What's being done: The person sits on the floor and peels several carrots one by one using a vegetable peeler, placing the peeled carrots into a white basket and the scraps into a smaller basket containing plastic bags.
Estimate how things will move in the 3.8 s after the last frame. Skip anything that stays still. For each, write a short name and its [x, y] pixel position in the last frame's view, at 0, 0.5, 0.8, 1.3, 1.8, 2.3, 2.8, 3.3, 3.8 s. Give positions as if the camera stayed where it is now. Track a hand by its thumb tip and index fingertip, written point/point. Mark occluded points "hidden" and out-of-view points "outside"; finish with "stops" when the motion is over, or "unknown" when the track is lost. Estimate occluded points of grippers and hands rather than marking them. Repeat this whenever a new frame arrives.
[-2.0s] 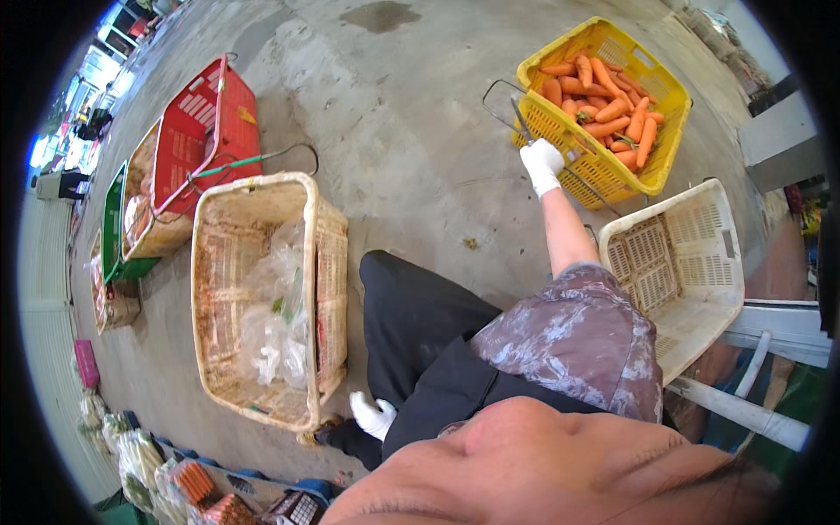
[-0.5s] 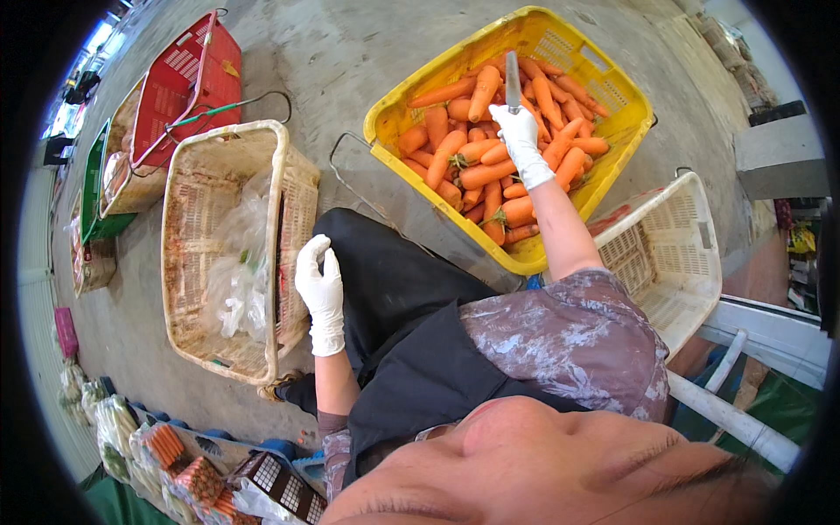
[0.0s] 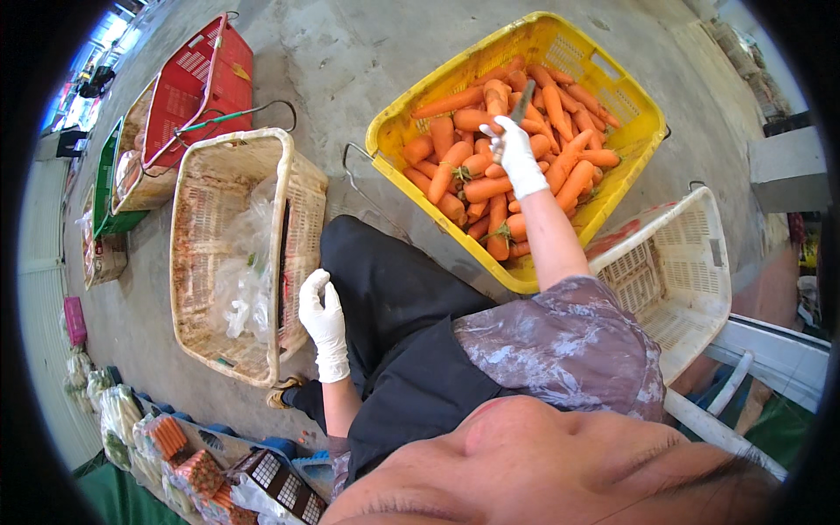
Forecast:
knife with wooden handle: [521, 108] [306, 156] [481, 105] [470, 115] [344, 221] [258, 287] [236, 282] [231, 296] [215, 276]
blemished carrot: [496, 98] [255, 174] [245, 276] hidden hidden hidden hidden hidden hidden
smooth carrot: hidden hidden hidden [454, 105] [283, 215] [232, 303] [237, 319] [245, 311] [236, 333]
left hand: [327, 284]/[323, 274] [329, 284]/[327, 276] [326, 300]/[324, 295] [328, 282]/[327, 277] [266, 211]/[277, 197] [252, 312]/[240, 318] [250, 329]/[242, 332] [260, 314]/[254, 321] [235, 321]/[234, 322]
right hand: [499, 116]/[495, 125] [310, 193]/[312, 180] [448, 105]/[452, 114] [456, 112]/[440, 117] [334, 231]/[338, 231] [270, 292]/[269, 281] [240, 276]/[229, 278] [235, 279]/[235, 279] [229, 266]/[225, 261]

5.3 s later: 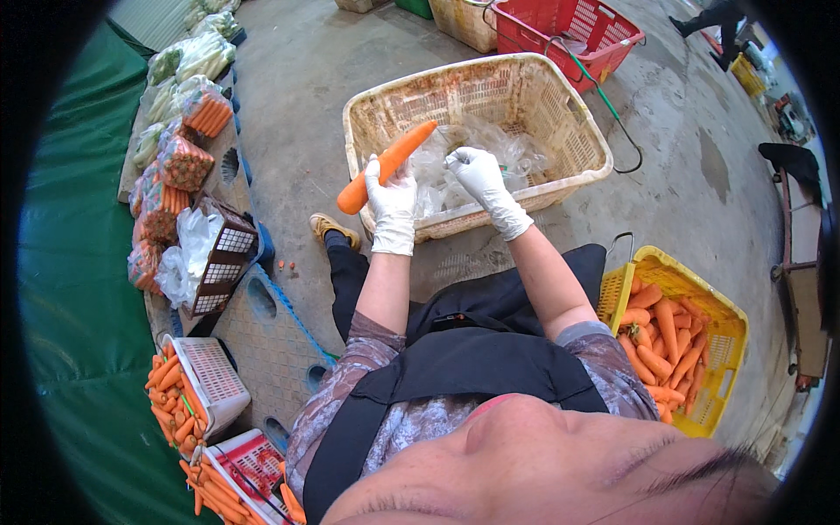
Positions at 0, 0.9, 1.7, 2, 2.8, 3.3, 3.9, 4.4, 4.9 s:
knife with wooden handle: hidden [614, 245] [628, 494] [574, 462] [694, 394] [712, 403] [767, 359] [689, 200] [570, 170]
smooth carrot: [386, 165] [529, 225] [592, 478] [540, 453] hidden hidden hidden hidden hidden
long carrot with green stalks: [664, 394] [664, 394] [664, 394] [664, 394] [655, 387] [670, 399] [723, 341] [588, 167] [483, 161]
left hand: [372, 162]/[374, 157] [505, 222]/[518, 175] [586, 261]/[592, 259] [590, 265]/[594, 265] [594, 276]/[601, 277] [597, 283]/[605, 284] [619, 293]/[623, 306] [526, 147]/[531, 142] [437, 165]/[431, 144]
right hand: [448, 161]/[451, 161] [569, 259]/[575, 235] [614, 488]/[611, 489] [558, 459]/[557, 461] [684, 386]/[676, 395] [691, 396]/[692, 400] [747, 343]/[756, 331] [643, 208]/[643, 190] [537, 174]/[538, 163]

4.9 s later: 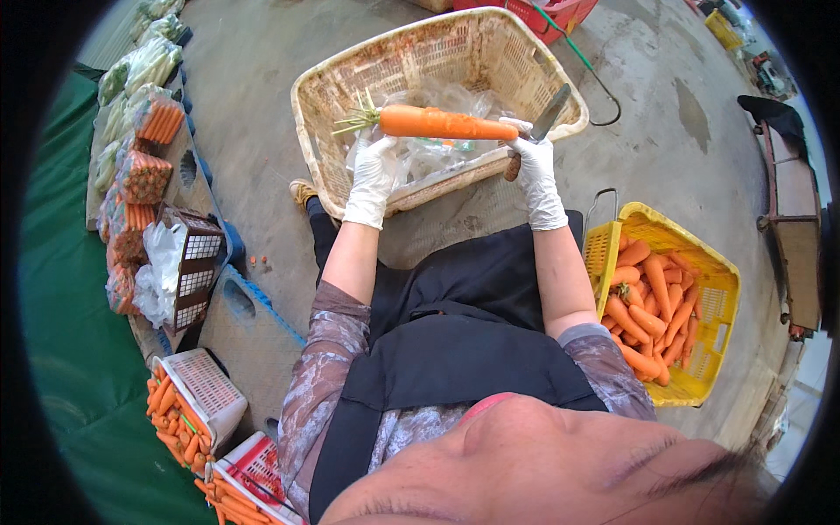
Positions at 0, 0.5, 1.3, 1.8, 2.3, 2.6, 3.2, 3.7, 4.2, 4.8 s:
knife with wooden handle: [542, 126] [525, 131] [526, 131] [521, 122] [525, 120] [537, 129] [507, 126] [485, 146] [484, 134] [494, 122]
long carrot with green stalks: [444, 125] [442, 141] [439, 138] [440, 150] [408, 140] [432, 95] [436, 106] [454, 99] [468, 112] [472, 103]
crumpled clear plastic bag: hidden hidden hidden hidden hidden hidden [382, 118] [382, 118] [382, 118] [428, 103]
left hand: [393, 136]/[384, 114] [397, 159]/[387, 128] [393, 160]/[375, 121] [413, 167]/[417, 156] [392, 146]/[385, 133] [421, 119]/[409, 99] [425, 110]/[428, 118] [444, 117]/[466, 123] [402, 123]/[398, 126] [422, 105]/[440, 108]
right hand: [505, 133]/[505, 122] [502, 137]/[495, 132] [498, 139]/[493, 131] [496, 132]/[493, 127] [513, 125]/[504, 126] [525, 133]/[514, 135] [490, 129]/[480, 128] [482, 121]/[469, 125] [480, 126]/[470, 130] [457, 128]/[477, 124]

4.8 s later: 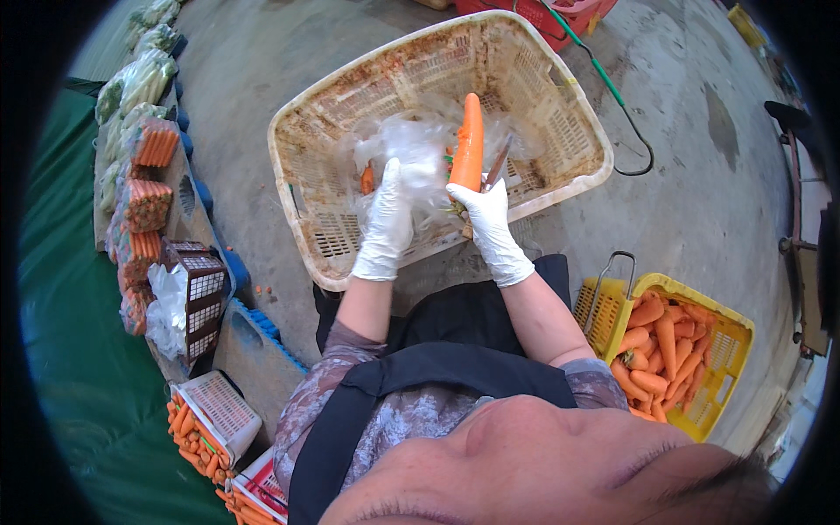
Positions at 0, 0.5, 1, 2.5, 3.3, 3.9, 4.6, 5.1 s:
knife with wooden handle: [493, 173] [479, 166] [466, 164] [469, 182] [498, 184] [495, 180] [462, 170] [454, 178]
long carrot with green stalks: [467, 147] [446, 139] [435, 160] [443, 151] [474, 153] [468, 162] [434, 169] [426, 181]
crumpled clear plastic bag: [413, 155] [430, 161] [419, 145] [346, 146] [372, 160] hidden hidden hidden
clear plastic bag with handles: [378, 216] [378, 216] [378, 216] [378, 216] [386, 216] [457, 115] [444, 140] [438, 122]
left hand: [404, 163]/[427, 162] [464, 177]/[460, 173] [437, 149]/[438, 149] [354, 138]/[356, 137] [376, 200]/[371, 206] [408, 128]/[430, 123] [456, 160]/[447, 147] [417, 125]/[416, 117]
right hand: [449, 186]/[475, 173] [438, 190]/[468, 180] [432, 210]/[458, 187] [460, 193]/[446, 169] [473, 186]/[479, 166] [458, 191]/[466, 182] [431, 219]/[454, 176] [427, 230]/[441, 190]

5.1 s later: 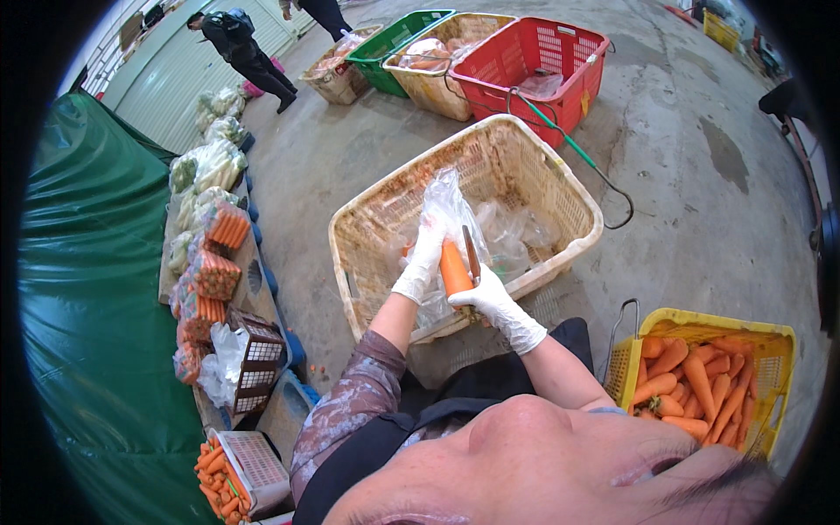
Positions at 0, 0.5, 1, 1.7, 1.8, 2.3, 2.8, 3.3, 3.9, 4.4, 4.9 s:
knife with wooden handle: [471, 257] [479, 283] [496, 280] [517, 276] [518, 273] [516, 287] [518, 251] [516, 258] [491, 256] stops
long carrot with green stalks: [451, 262] [450, 268] [463, 251] [469, 248] [470, 246] [470, 237] [465, 232] [468, 249] [445, 259] stops
clear plastic bag with handles: [446, 210] [431, 197] [422, 174] [427, 203] [427, 203] [408, 212] [390, 214] [391, 206] [394, 239] [401, 238] [392, 237]
left hand: [443, 218]/[444, 213] [425, 212]/[432, 209] [399, 187]/[411, 188] [409, 203]/[421, 212] [408, 203]/[418, 209] [399, 202]/[408, 197] [393, 217]/[397, 209] [417, 228]/[417, 218] [421, 229]/[423, 225] [404, 221]/[405, 215] [406, 231]/[408, 223]
right hand: [450, 299]/[464, 270] [467, 287]/[455, 273] [509, 256]/[471, 261] [517, 247]/[501, 256] [521, 248]/[503, 253] [521, 247]/[500, 252] [508, 245]/[496, 247] [492, 260]/[490, 260] [464, 277]/[473, 262] [466, 272]/[471, 257] [472, 268]/[471, 264]

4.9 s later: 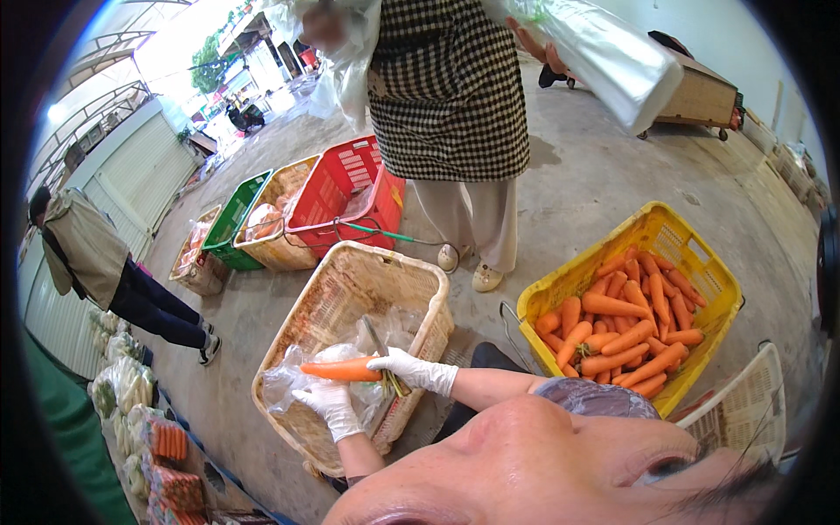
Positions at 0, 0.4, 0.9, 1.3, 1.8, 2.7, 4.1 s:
knife with wooden handle: [379, 348] [384, 347] [393, 335] [398, 333] [380, 350] [392, 335] [365, 400]
long carrot with green stalks: [344, 370] [349, 367] [355, 352] [360, 349] [346, 377] [332, 412] [322, 440]
clear plastic bag with handles: [299, 375] [278, 361] [271, 358] [356, 405] [338, 410] hidden hidden
left hand: [309, 371]/[308, 365] [317, 367]/[314, 359] [303, 382]/[298, 376] [332, 392]/[325, 391] [343, 379]/[363, 367] [329, 399]/[337, 387] [320, 425]/[325, 410]
right hand: [369, 365]/[368, 365] [370, 359]/[369, 362] [375, 346]/[376, 349] [379, 344]/[382, 348] [368, 368]/[368, 369] [386, 351]/[388, 356] [375, 421]/[374, 416]

